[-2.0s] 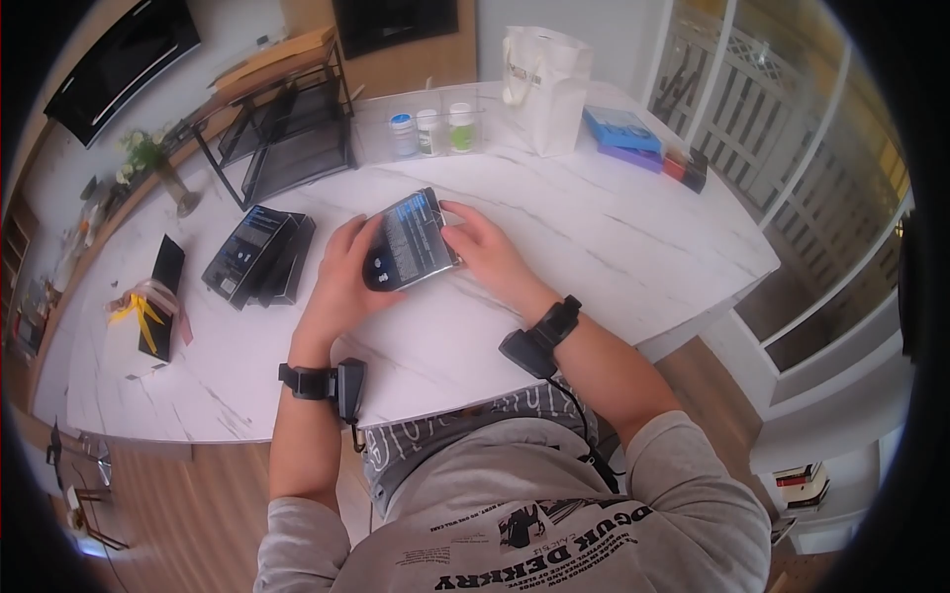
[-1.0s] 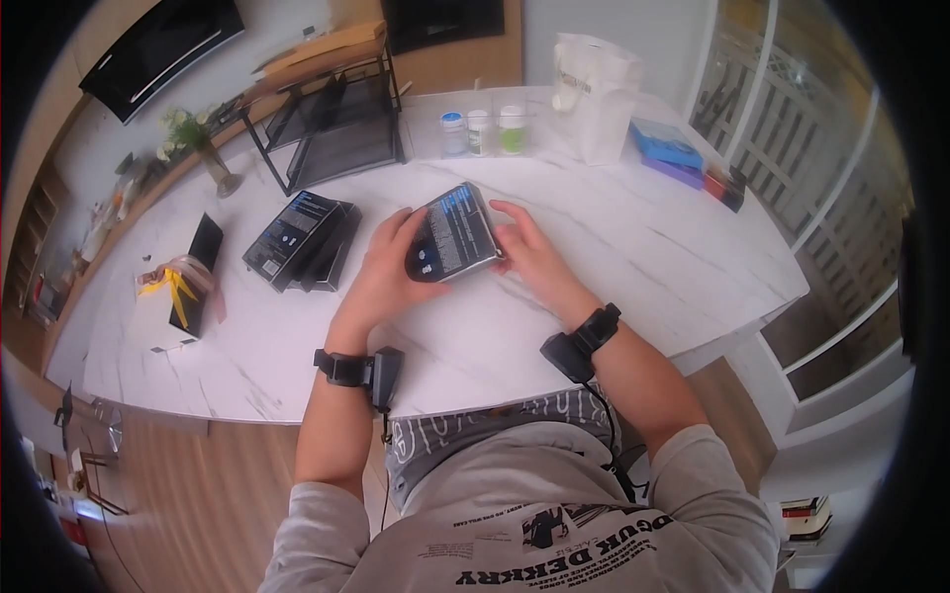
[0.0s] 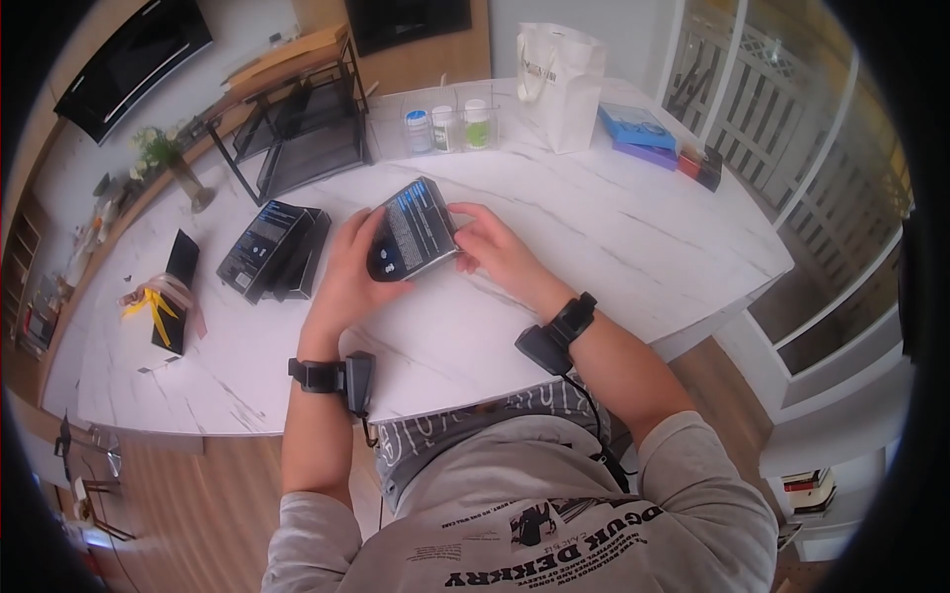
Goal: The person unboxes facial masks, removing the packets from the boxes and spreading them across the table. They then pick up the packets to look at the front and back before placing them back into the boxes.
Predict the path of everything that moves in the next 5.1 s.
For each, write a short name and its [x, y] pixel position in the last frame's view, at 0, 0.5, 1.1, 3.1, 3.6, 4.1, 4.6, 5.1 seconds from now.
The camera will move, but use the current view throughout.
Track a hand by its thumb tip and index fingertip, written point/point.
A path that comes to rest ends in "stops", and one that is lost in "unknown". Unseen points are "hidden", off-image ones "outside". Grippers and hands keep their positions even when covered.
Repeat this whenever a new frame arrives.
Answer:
black face mask box: [408, 231] [410, 232] [327, 212] [260, 232] stops
left hand: [407, 291]/[380, 209] [407, 290]/[381, 208] [327, 262]/[303, 199] unknown

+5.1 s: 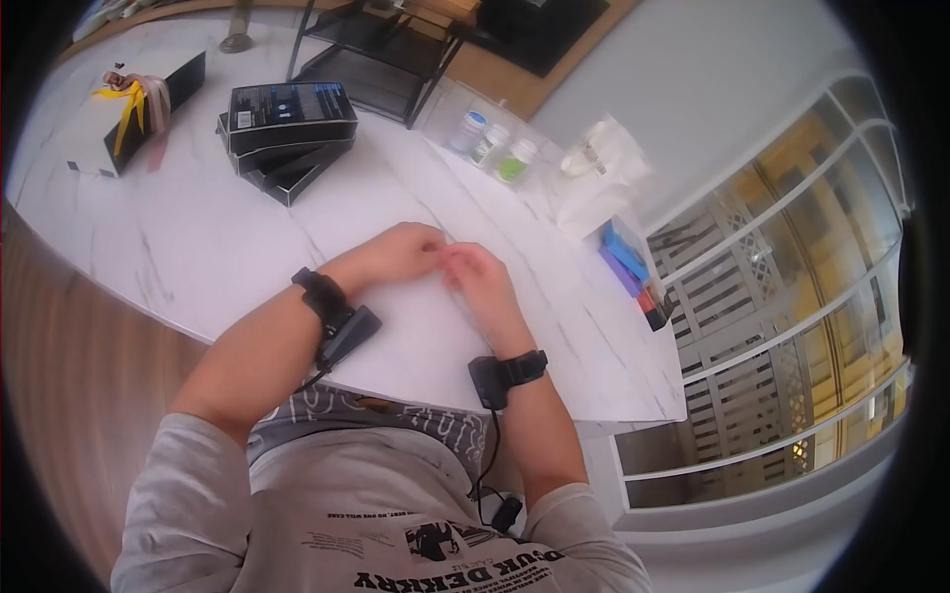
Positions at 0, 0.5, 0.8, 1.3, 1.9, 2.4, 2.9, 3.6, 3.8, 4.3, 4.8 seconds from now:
black face mask box: [291, 116] [291, 116] [291, 116] [291, 116] [295, 102] [320, 97] [417, 226] [412, 216] [424, 196] [464, 165] [448, 135]
black MEN mask packets: hidden hidden hidden hidden hidden hidden hidden hidden hidden [526, 229] [525, 256]
left hand: [445, 257]/[434, 262] [449, 258]/[438, 261] [451, 258]/[440, 262] [452, 261]/[445, 264] [354, 140]/[360, 107] [306, 133]/[338, 61] [395, 271]/[465, 205] [391, 267]/[459, 197] [402, 238]/[473, 182] [460, 194]/[517, 172] [429, 152]/[509, 129]
right hand: [454, 259]/[443, 252] [457, 261]/[445, 254] [462, 260]/[450, 253] [460, 262]/[453, 260] [466, 258]/[458, 257] [473, 256]/[465, 252] [483, 254]/[492, 218] [477, 255]/[466, 242] [491, 252]/[482, 244] [556, 252]/[552, 246] [510, 255]/[512, 245]

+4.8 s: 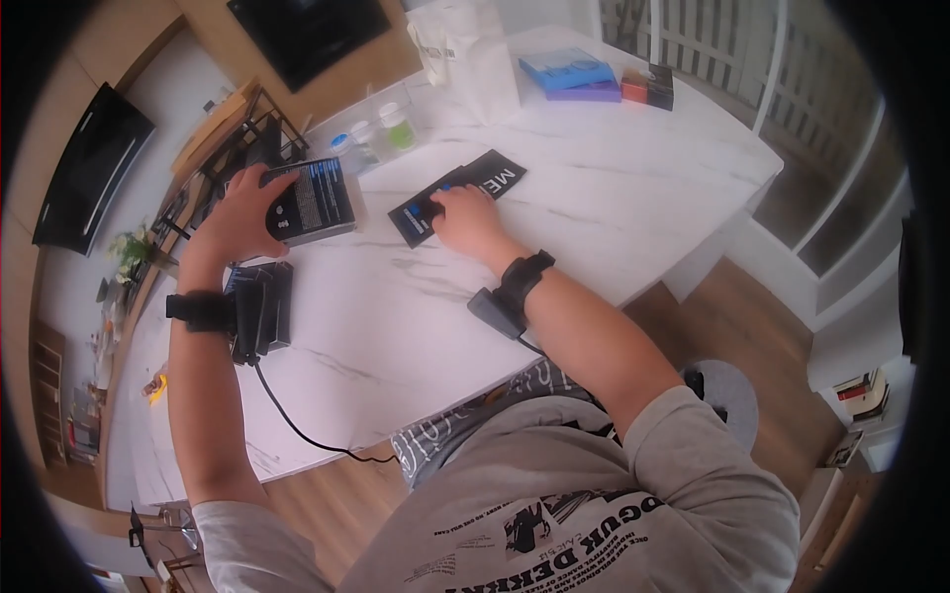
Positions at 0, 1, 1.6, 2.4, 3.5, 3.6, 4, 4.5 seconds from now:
black face mask box: [304, 202] [361, 240] [315, 242] [334, 248] [307, 246] [297, 249] [281, 257] [302, 259]
black MEN mask packets: [456, 196] [482, 178] stops
black MEN mask packet: hidden [406, 212] [409, 161] [448, 191] stops
black MEN mask packets: hidden hidden hidden [397, 209] [425, 167] [438, 165] [434, 217] [440, 206]
left hand: [273, 257]/[295, 172] [343, 290]/[330, 213] [337, 288]/[268, 234] [344, 293]/[310, 235] [333, 290]/[280, 239] [332, 291]/[273, 241] [325, 295]/[245, 249] [348, 304]/[302, 240]
right hand: [439, 213]/[437, 201] [397, 230]/[409, 232] [447, 166]/[439, 162] [386, 233]/[378, 208] [477, 141]/[471, 162] [485, 143]/[476, 169] [452, 163]/[463, 170] [381, 218]/[374, 202]

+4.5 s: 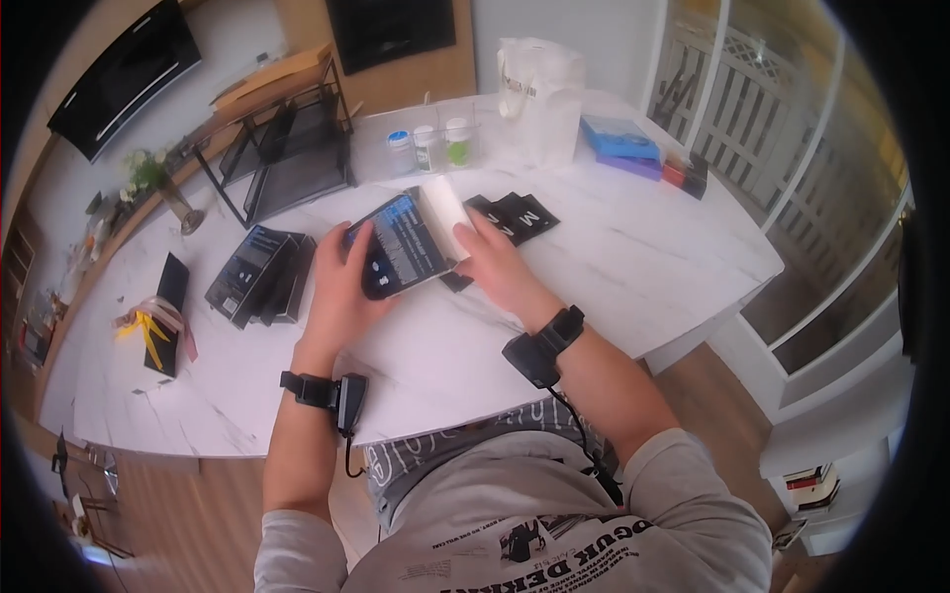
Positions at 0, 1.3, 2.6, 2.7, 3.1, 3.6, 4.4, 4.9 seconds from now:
black face mask box: [404, 242] [410, 246] [358, 318] [262, 368] stops
black face mask box: [245, 273] [245, 273] [260, 214] [282, 205] [389, 234] [405, 257] [400, 225] [376, 193]
black MEN mask packet: hidden hidden hidden hidden hidden hidden [477, 235] [468, 264]
left hand: [387, 299]/[367, 222] [389, 300]/[378, 228] [267, 277]/[231, 202] [281, 276]/[247, 189] [373, 297]/[359, 210] [382, 304]/[375, 224] [355, 271]/[392, 200] [316, 222]/[380, 147]
right hand: [458, 226]/[445, 208] [454, 232]/[445, 217] [396, 299]/[396, 281] [378, 330]/[375, 317] [445, 231]/[441, 202] [446, 254]/[445, 202] [501, 208]/[497, 203] [495, 215]/[492, 212]

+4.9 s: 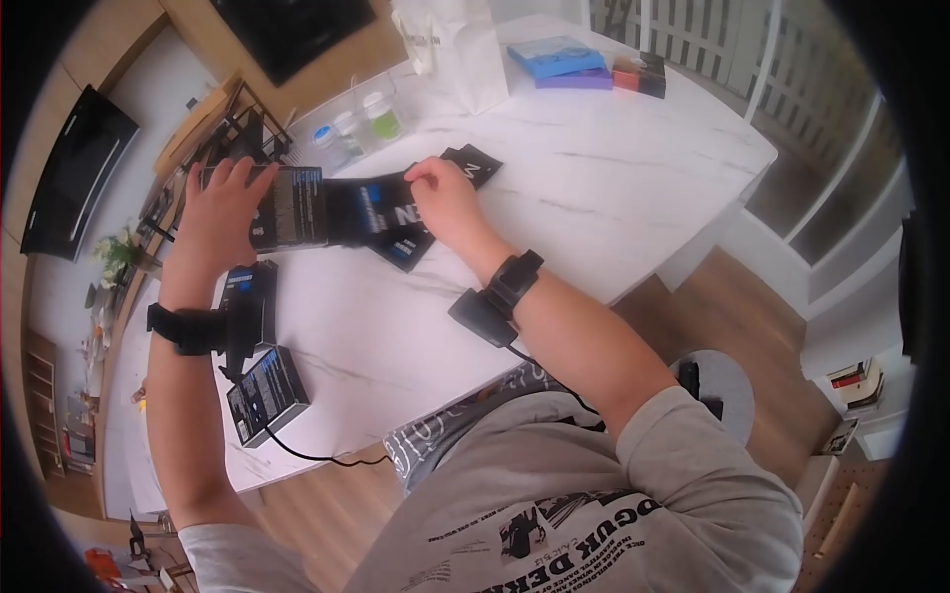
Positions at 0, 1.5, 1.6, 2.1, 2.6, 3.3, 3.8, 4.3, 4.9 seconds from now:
black face mask box: [282, 208] [314, 237] [304, 234] [312, 237] [322, 240] [277, 231] [345, 239] [345, 244] [257, 329]
black MEN mask packet: [371, 206] [485, 216] stops
black MEN mask packet: hidden [359, 177] [388, 150] [360, 202] [360, 202] hidden hidden hidden hidden
left hand: [241, 255]/[271, 163] [319, 288]/[263, 230] [316, 286]/[245, 233] [324, 292]/[244, 236] [318, 289]/[270, 232] [306, 281]/[211, 257] [340, 298]/[290, 233] [342, 297]/[301, 234] [257, 395]/[216, 328]
right hand: [416, 182]/[412, 180] [418, 153]/[417, 169] [448, 141]/[439, 148] [391, 186]/[388, 184] [349, 251]/[357, 236] [455, 159]/[467, 143] [369, 206]/[355, 190] [357, 228]/[353, 184] [365, 209]/[355, 197]

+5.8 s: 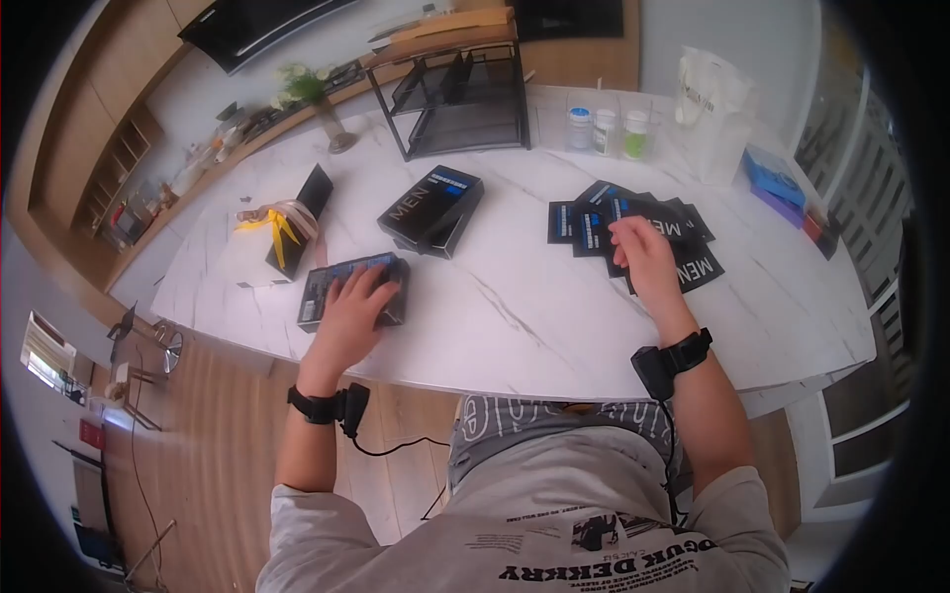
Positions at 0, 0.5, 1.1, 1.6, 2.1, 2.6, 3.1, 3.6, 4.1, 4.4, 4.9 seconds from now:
black face mask box: [356, 314] [359, 284] [378, 257] [363, 251] [363, 251] [363, 251] [363, 251] hidden hidden hidden hidden
black face mask box: [353, 289] [351, 265] [367, 243] [365, 233] stops
black face mask box: [429, 206] [429, 206] [429, 206] [451, 198] [495, 174] [587, 217] [594, 213] [588, 184] [612, 177] [600, 158] [547, 151]
black MEN mask packet: hidden hidden hidden hidden hidden hidden hidden hidden [632, 211] [646, 212] [668, 186]
left hand: [373, 324]/[394, 290] [358, 307]/[332, 251] [350, 294]/[358, 241] [464, 219]/[432, 187] [490, 214]/[486, 147] [551, 256]/[594, 186] [562, 257]/[602, 178] [538, 198]/[605, 156] [548, 182]/[627, 147] [542, 174]/[621, 130] [504, 194]/[533, 115]
right hand: [620, 230]/[610, 231] [616, 234]/[608, 240] [613, 237]/[607, 241] [611, 237]/[606, 242] [615, 234]/[611, 236] [625, 233]/[630, 205] [631, 228]/[630, 205] [646, 222]/[639, 207] [656, 210]/[632, 208] [659, 214]/[649, 208] [693, 210]/[694, 217]

